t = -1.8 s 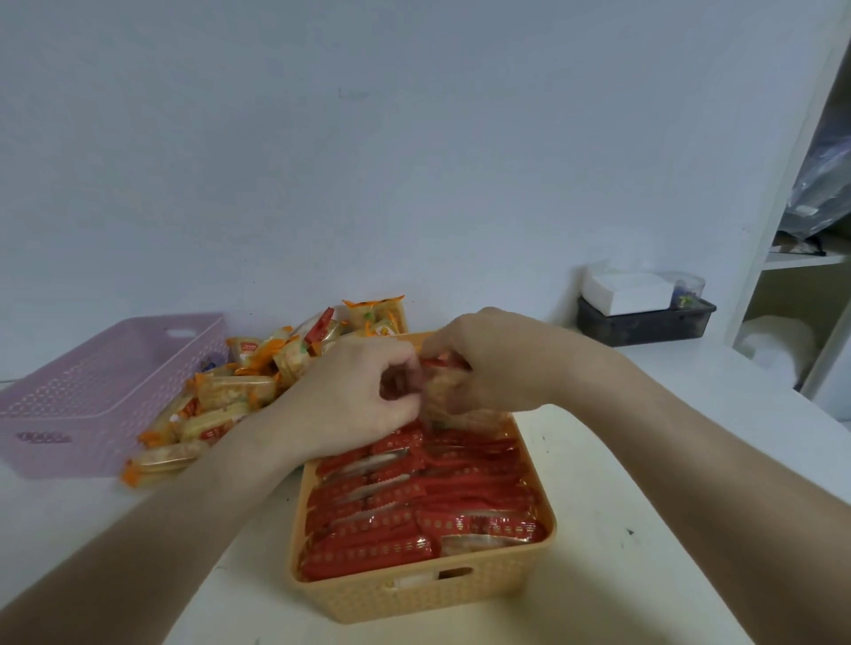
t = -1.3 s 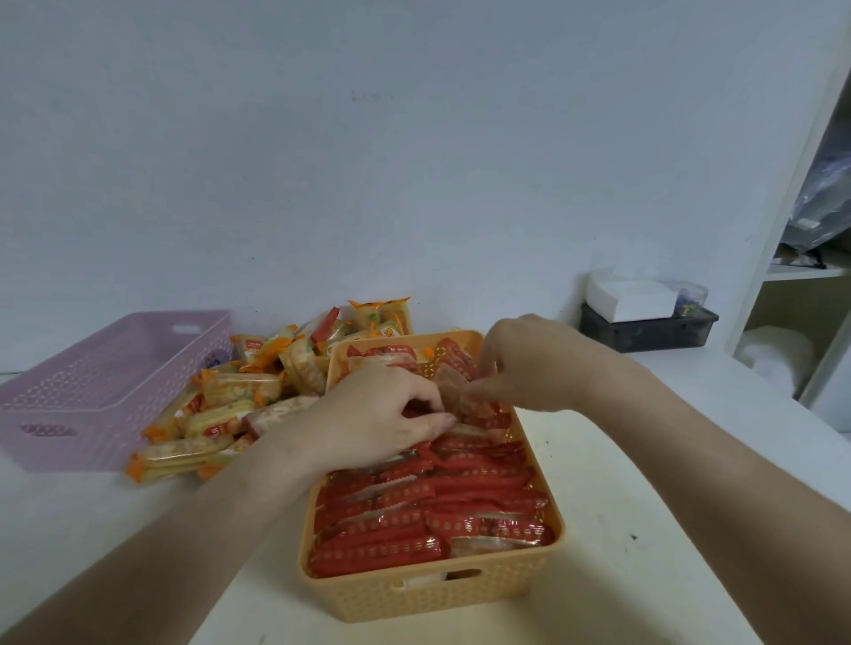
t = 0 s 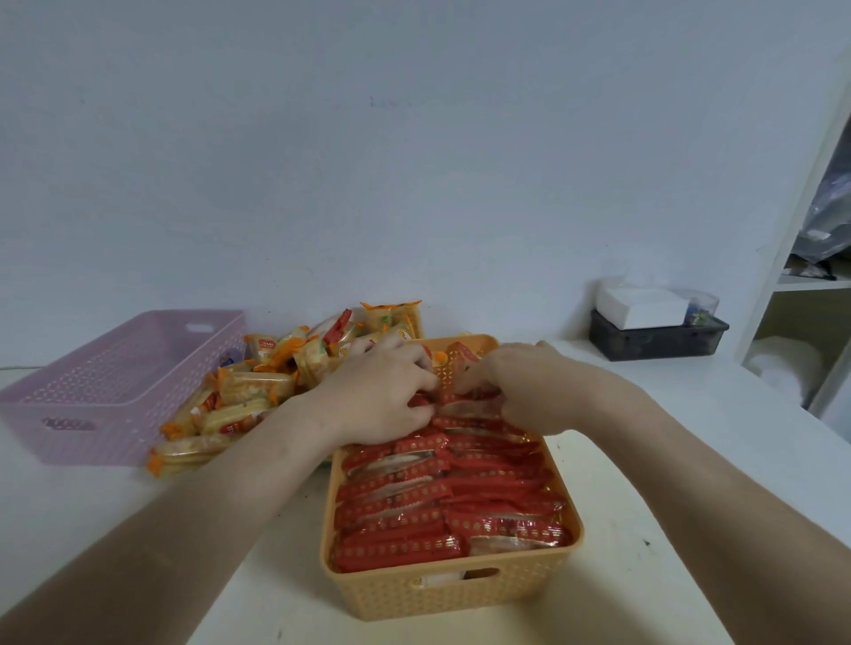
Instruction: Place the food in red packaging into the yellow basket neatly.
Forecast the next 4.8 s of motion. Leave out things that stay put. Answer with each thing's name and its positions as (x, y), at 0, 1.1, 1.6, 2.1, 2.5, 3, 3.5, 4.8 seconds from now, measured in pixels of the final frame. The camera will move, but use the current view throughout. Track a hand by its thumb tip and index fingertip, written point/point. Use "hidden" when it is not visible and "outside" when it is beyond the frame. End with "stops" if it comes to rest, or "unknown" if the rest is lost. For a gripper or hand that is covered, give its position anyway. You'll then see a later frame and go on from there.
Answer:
yellow plastic basket: (447, 495) (447, 495) (447, 495) (447, 495) (531, 460) (476, 482) stops
red cracker packet: (461, 359) (467, 388) (466, 401) hidden hidden hidden hidden hidden
red cracker packet: (291, 417) (291, 417) (291, 417) (291, 417) (291, 417) (326, 420) (409, 293) (455, 379)
left hand: (441, 403)/(435, 401) (461, 410)/(444, 402) (457, 395)/(443, 358) (412, 364)/(404, 333) (437, 416)/(440, 389) (324, 446)/(322, 390) (383, 347)/(362, 312) (446, 398)/(441, 366)
right hand: (467, 397)/(458, 413) (489, 393)/(469, 393) (461, 390)/(470, 400) (438, 416)/(434, 392) (500, 399)/(491, 371) (423, 373)/(400, 350) (424, 291)/(431, 281) (466, 365)/(506, 396)

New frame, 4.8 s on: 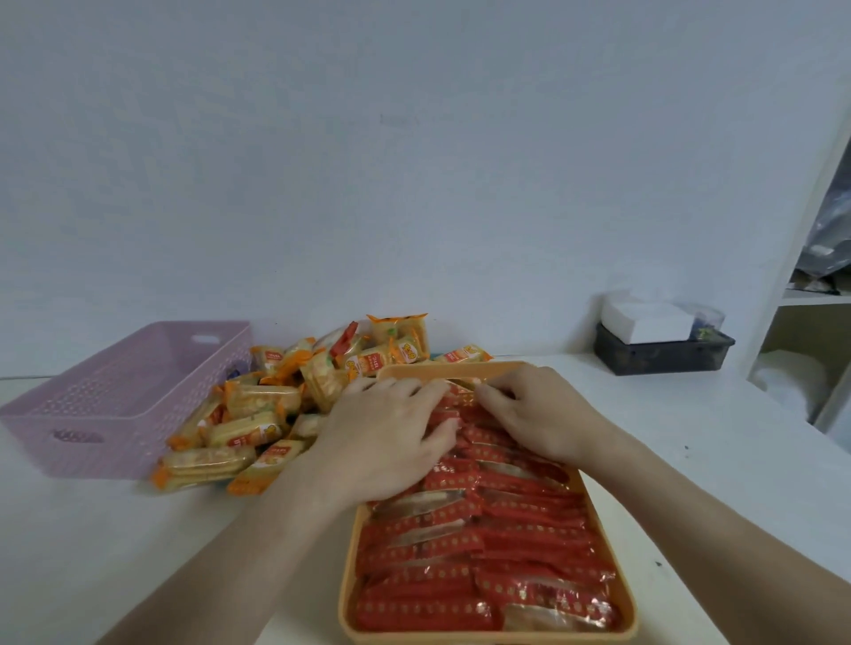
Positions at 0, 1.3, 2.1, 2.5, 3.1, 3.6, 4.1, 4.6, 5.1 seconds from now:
red cracker packet: (465, 394) (494, 423) (494, 423) (494, 423) (494, 423) (494, 423) hidden hidden hidden
red cracker packet: (340, 342) (340, 342) (340, 342) (340, 342) (339, 332) (431, 343) (475, 397) (471, 414) (486, 416)
red cracker packet: hidden (291, 372) (291, 372) (291, 372) (312, 367) (338, 282) (422, 344) (433, 366) (464, 353)
bunch of yellow snack packets: (339, 372) (380, 355) (160, 331) (133, 386) stops
left hand: (458, 412)/(452, 380) (386, 392)/(378, 347) (143, 325)/(173, 301) (260, 326)/(277, 323) (312, 372)/(293, 359) (345, 291)/(329, 281) (429, 354)/(421, 330) (436, 400)/(429, 359) (466, 378)/(465, 361)
right hand: (477, 380)/(517, 411) (396, 353)/(385, 351) (154, 275)/(177, 296) (296, 301)/(307, 296) (351, 326)/(345, 310) (418, 324)/(408, 328) (468, 402)/(446, 394) (451, 386)/(450, 391) (473, 370)/(494, 369)

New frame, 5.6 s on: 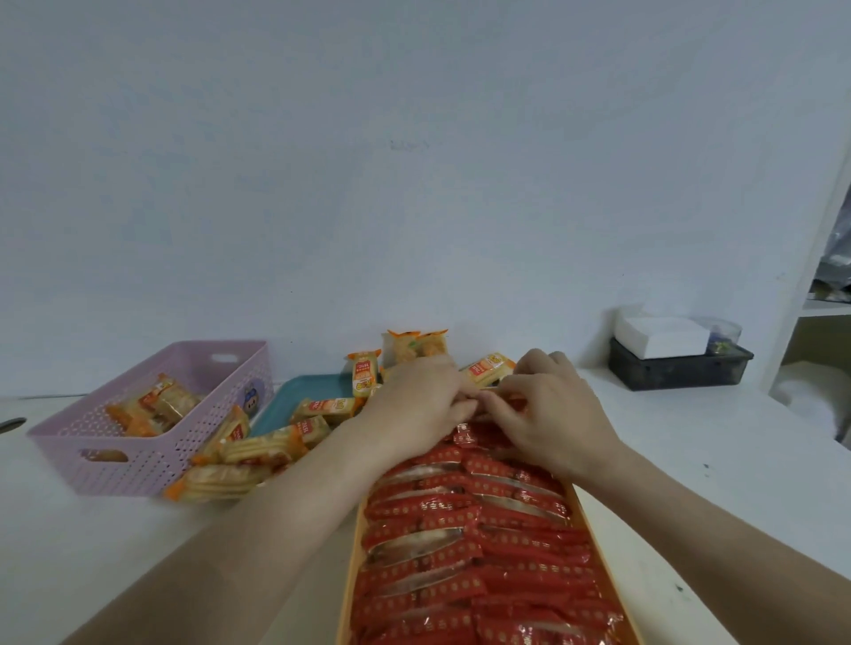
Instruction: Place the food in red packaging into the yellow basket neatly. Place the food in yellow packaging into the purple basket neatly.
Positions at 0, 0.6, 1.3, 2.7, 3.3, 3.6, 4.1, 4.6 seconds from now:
yellow plastic basket: (476, 535) (482, 549) (598, 536) (593, 480) stops
purple plastic basket: (156, 418) (156, 418) (156, 418) (156, 418) (156, 418) (156, 418) (158, 419) (225, 367)
red cracker packet: (481, 403) (494, 417) (494, 417) hidden hidden hidden hidden hidden
bunch of yellow snack packets: hidden (260, 493) (260, 493) (286, 467) (219, 367) (136, 317) (154, 396) (154, 396)
left hand: (483, 395)/(487, 403) (430, 387)/(440, 372) (487, 460)/(494, 419) (293, 495)/(317, 428) (269, 377)/(260, 358) (150, 335)/(144, 319) (69, 415)/(79, 416) (153, 368)/(145, 369)
right hand: (481, 393)/(485, 403) (525, 400)/(518, 381) (618, 385)/(588, 336) (299, 526)/(330, 427) (268, 375)/(281, 391) (181, 298)/(181, 284) (197, 384)/(202, 376) (291, 321)/(275, 300)

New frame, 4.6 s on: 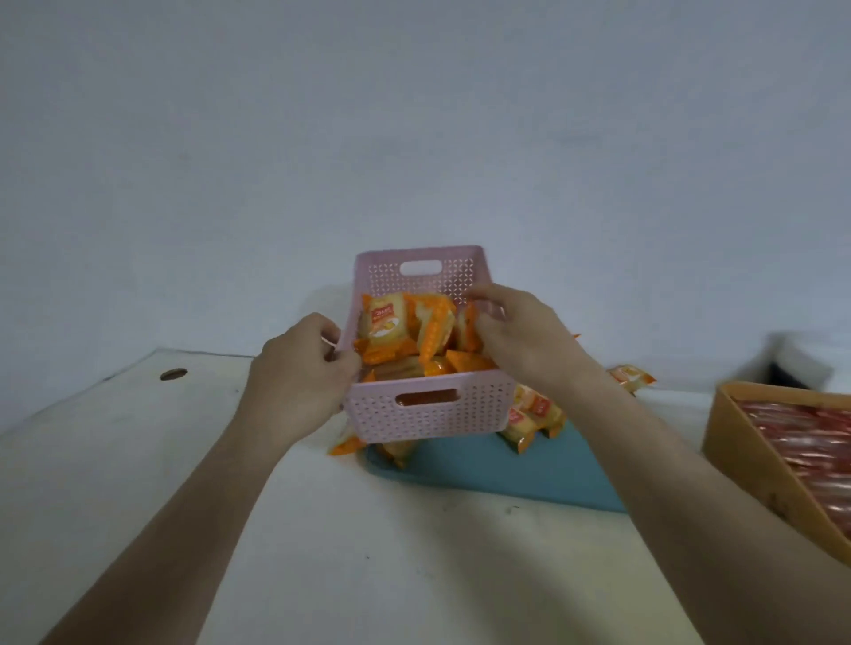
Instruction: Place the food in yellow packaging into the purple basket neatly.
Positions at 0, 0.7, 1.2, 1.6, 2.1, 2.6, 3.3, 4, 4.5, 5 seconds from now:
purple plastic basket: (425, 348) (586, 504) stops
bunch of yellow snack packets: (412, 330) (560, 446) hidden hidden hidden hidden hidden hidden hidden hidden
yellow snack packet: hidden hidden (508, 428) (523, 510) (533, 489) (527, 506) (527, 523) hidden hidden hidden
yellow snack packet: hidden hidden (669, 535) (650, 514) (671, 540) (697, 572) stops
yellow snack packet: hidden hidden hidden hidden hidden (568, 481) (596, 486) (591, 486) (581, 509) (570, 535)
left hand: (357, 341)/(349, 341) (562, 514)/(590, 489) (520, 423)/(540, 392) (544, 525)/(552, 496) (569, 520)/(553, 496) (563, 521)/(548, 524) (578, 506)/(559, 536) (611, 522)/(589, 560) (614, 529)/(584, 539) (554, 537)/(538, 556)
right hand: (484, 311)/(461, 288) (597, 483)/(556, 416) (595, 496)/(552, 474) (605, 489)/(579, 472) (557, 520)/(536, 473) (605, 445)/(554, 433) (579, 459)/(581, 462) (556, 456)/(568, 445) (554, 462)/(607, 493) (563, 504)/(569, 493)

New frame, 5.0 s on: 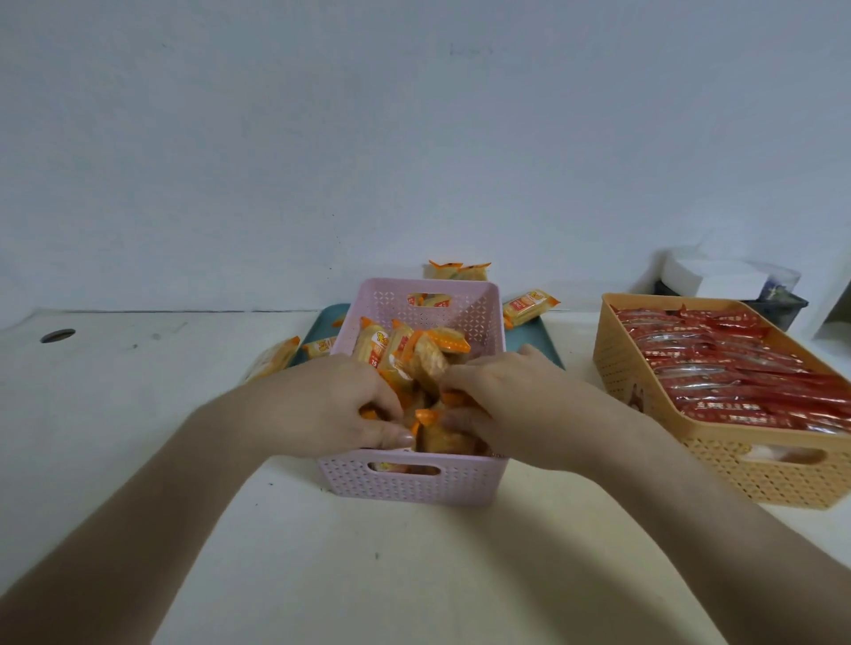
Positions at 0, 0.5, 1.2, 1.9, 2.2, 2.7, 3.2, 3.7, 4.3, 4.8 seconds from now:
yellow snack packet: (445, 432) (455, 440) (431, 443) (413, 438) (421, 435) stops
yellow snack packet: hidden hidden hidden hidden (473, 390) (443, 374) (425, 400) stops
yellow snack packet: hidden hidden hidden hidden hidden hidden (378, 391) (369, 410) (367, 429) (367, 429)
yellow snack packet: hidden hidden hidden hidden hidden hidden (464, 341) (464, 341) (453, 355) (452, 337)
left hand: (423, 433)/(408, 451) (431, 428)/(455, 428) (443, 430)/(443, 440) (410, 443)/(427, 423) (417, 376)/(438, 384) (416, 419)/(398, 392) (411, 354)/(420, 359) (365, 394)/(354, 419) (376, 374)/(397, 391) (380, 383)/(386, 392)
right hand: (432, 404)/(443, 396) (442, 379)/(473, 416) (449, 388)/(452, 388) (454, 388)/(477, 416) (490, 352)/(459, 361) (463, 360)/(442, 344) (429, 399)/(427, 408) (410, 404)/(418, 396) (445, 336)/(429, 345) (468, 392)/(457, 392)

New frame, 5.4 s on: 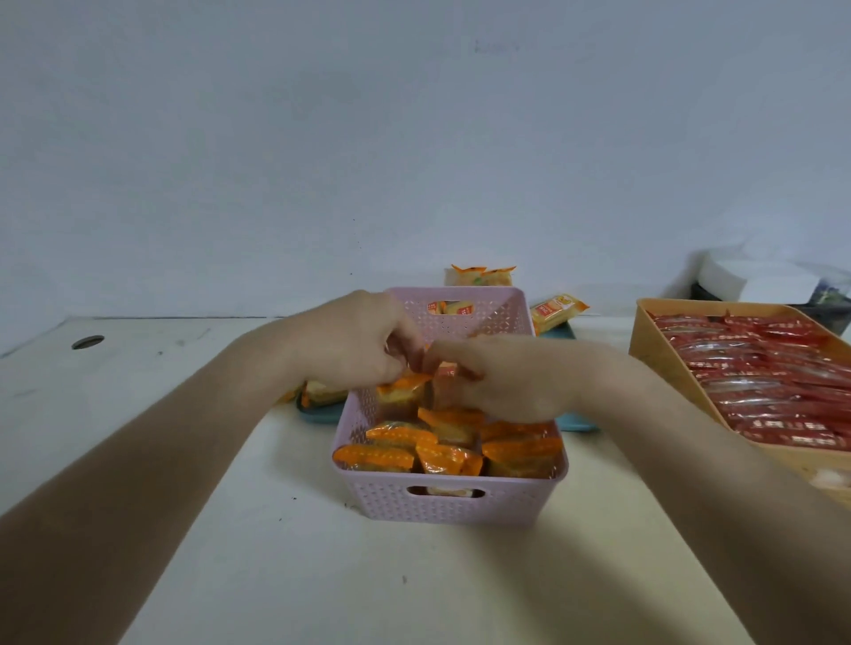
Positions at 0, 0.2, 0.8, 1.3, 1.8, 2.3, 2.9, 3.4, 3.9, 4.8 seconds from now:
yellow snack packet: (403, 394) (400, 404) (394, 404) (401, 413) (392, 419) stops
yellow snack packet: (448, 384) (449, 398) (456, 400) (444, 416) (458, 407) stops
yellow snack packet: hidden hidden hidden hidden (479, 366) (503, 351) (508, 392) stops
yellow snack packet: hidden hidden hidden hidden (444, 377) (451, 371) (465, 385) (469, 388) (453, 387) (455, 391)
yellow snack packet: hidden hidden hidden hidden (406, 375) hidden hidden hidden (428, 364) (474, 346)
left hand: (401, 362)/(432, 371) (406, 366)/(436, 375) (421, 449)/(428, 412) (453, 443)/(442, 418) (417, 391)/(424, 365) (450, 381)/(413, 372) (469, 385)/(484, 377) (503, 400)/(470, 387) (408, 373)/(383, 367) (481, 397)/(461, 403)
right hand: (429, 387)/(414, 370) (421, 423)/(423, 370) (434, 416)/(426, 386) (447, 370)/(431, 379) (470, 357)/(466, 350) (489, 318)/(470, 309) (493, 389)/(494, 379) (503, 370)/(494, 387) (440, 364)/(429, 347) (465, 354)/(473, 341)

